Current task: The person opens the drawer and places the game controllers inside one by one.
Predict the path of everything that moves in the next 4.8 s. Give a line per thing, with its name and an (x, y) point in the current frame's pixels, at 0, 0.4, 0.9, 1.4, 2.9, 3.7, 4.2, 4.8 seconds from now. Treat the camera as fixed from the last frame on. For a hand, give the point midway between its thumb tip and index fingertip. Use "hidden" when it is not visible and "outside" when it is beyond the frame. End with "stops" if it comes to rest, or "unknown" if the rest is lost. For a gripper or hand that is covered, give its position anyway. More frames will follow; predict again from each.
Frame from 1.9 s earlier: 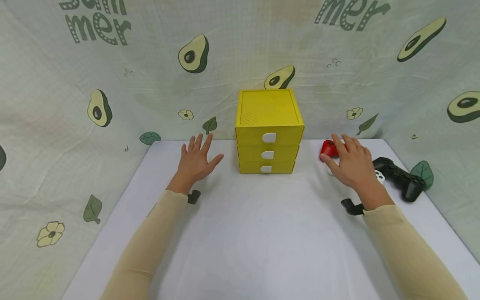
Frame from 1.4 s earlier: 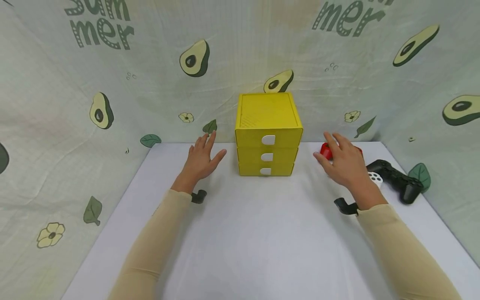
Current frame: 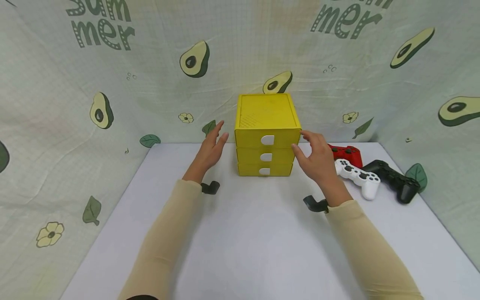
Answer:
yellow drawer with white handle: (268, 138) (268, 138) (268, 138) (268, 138) (269, 139) (269, 143) (270, 146) (271, 153)
left hand: (225, 125) (228, 121) (232, 118) (238, 113) (245, 117) stops
right hand: (300, 138) (293, 137) (282, 139) (274, 138) (273, 136) (274, 140) (275, 144) (277, 151)

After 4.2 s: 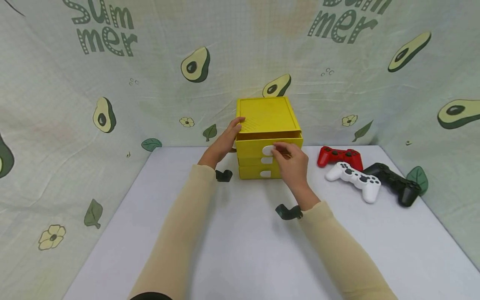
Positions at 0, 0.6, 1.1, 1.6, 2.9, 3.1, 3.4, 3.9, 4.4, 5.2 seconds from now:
yellow drawer with white handle: (270, 148) (271, 155) (272, 160) (272, 164) (273, 168) stops
right hand: (275, 146) (277, 153) (278, 158) (279, 163) (292, 172) (300, 173) (312, 174) (324, 172) (329, 174) (342, 173)

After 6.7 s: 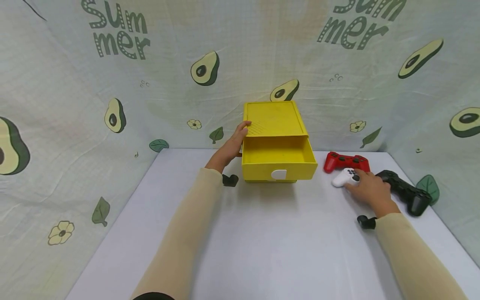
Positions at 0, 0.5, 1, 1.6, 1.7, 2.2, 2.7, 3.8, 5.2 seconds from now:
white game controller: (361, 182) (360, 183) (359, 180) (357, 173) (356, 172) (353, 164) (352, 156) (346, 137) (302, 129)
right hand: (356, 180) (354, 182) (352, 178) (349, 171) (348, 170) (344, 161) (344, 153) (339, 133) (293, 127)

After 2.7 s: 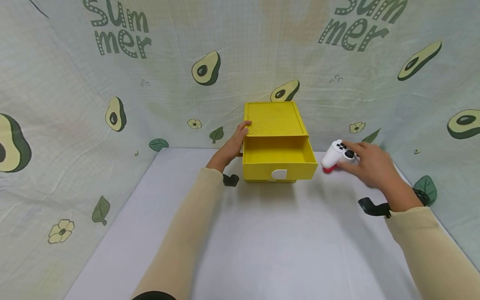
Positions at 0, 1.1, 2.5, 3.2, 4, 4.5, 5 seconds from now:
white game controller: (353, 157) (346, 137) (304, 129) (285, 134) (280, 143) (278, 149) (277, 151)
right hand: (344, 153) (340, 134) (294, 127) (276, 134) (270, 145) (268, 150) (267, 153)

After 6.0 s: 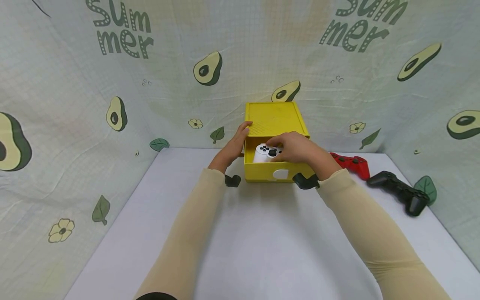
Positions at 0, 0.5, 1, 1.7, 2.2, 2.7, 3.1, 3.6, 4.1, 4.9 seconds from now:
yellow drawer with white handle: (281, 172) (281, 172) (281, 172) (281, 172) (281, 172) (281, 172) (282, 171) (282, 167) (280, 160) (278, 151)
right hand: (270, 154) (277, 153) (287, 152) (296, 168) (291, 172) (288, 172) (288, 171) (288, 166) (287, 158) (285, 148)

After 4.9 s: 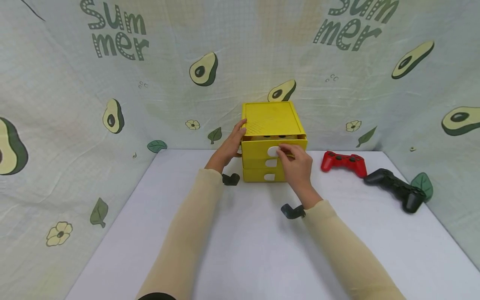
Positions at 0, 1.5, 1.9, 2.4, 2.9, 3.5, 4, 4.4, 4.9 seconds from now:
yellow drawer with white handle: (273, 163) (273, 163) (273, 163) (273, 163) (273, 163) (273, 163) (274, 166) (275, 171) (276, 176)
right hand: (280, 147) (283, 145) (284, 153) (282, 158) (280, 161) (280, 161) (280, 164) (282, 169) (283, 176)

